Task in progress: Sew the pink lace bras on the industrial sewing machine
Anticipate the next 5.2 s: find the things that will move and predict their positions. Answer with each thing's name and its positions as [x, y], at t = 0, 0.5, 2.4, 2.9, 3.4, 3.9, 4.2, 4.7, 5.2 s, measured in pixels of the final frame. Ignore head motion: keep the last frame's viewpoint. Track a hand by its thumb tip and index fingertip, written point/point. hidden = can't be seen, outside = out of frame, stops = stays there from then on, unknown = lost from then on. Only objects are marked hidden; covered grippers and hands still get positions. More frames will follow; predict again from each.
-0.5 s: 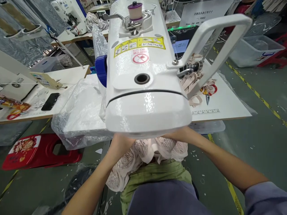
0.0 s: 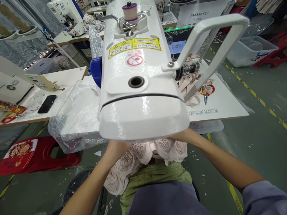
pink lace bra: [149, 150] [149, 149] [149, 156] [157, 154] [160, 169] [169, 147] stops
pink lace bra: hidden hidden hidden [118, 165] [118, 165] [118, 165] [120, 165] outside [183, 205]
left hand: [138, 128]/[134, 128] [134, 129]/[129, 136] unknown

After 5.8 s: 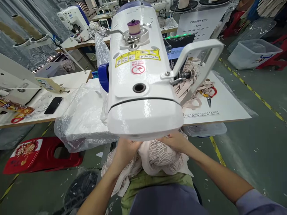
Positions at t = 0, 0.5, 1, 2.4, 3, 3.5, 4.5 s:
pink lace bra: [158, 155] [156, 153] [157, 156] [150, 152] [150, 153] [150, 149] [161, 172]
left hand: [144, 137]/[138, 146] [144, 134]/[135, 139] [137, 134]/[127, 142] unknown
right hand: [153, 136]/[164, 143] [155, 136]/[152, 134] [169, 158]/[166, 162] [155, 138]/[157, 140] [157, 136]/[156, 130] [166, 138]/[157, 136] [155, 151]/[161, 157]

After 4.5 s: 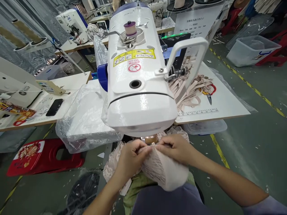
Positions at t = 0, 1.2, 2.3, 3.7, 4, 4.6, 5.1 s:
pink lace bra: [161, 168] [158, 150] [174, 145] [179, 140] stops
pink lace bra: hidden [120, 165] [120, 165] hidden [175, 181] [157, 152] [151, 153]
left hand: [151, 150]/[148, 156] [147, 164]/[136, 146] [152, 154]/[158, 144] unknown
right hand: [155, 148]/[162, 155] [162, 135]/[171, 142] [196, 135]/[198, 133] unknown

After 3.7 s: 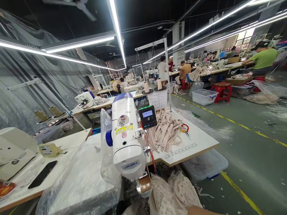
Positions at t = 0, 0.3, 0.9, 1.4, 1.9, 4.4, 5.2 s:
pink lace bra: hidden outside [149, 195] [146, 201] [151, 199] [147, 195] outside

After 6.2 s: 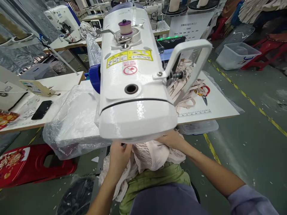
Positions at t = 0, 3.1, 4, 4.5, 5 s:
pink lace bra: [152, 155] [182, 148] stops
pink lace bra: hidden [163, 166] [155, 157] [153, 155] [156, 156]
left hand: [131, 139]/[130, 141] [167, 165]/[155, 170] [139, 136]/[138, 140] [133, 139]/[120, 149] [133, 141]/[131, 144]
right hand: [149, 137]/[155, 140] [164, 171]/[158, 158] [151, 135]/[151, 131] [161, 166]/[155, 165] [178, 156]/[175, 162]

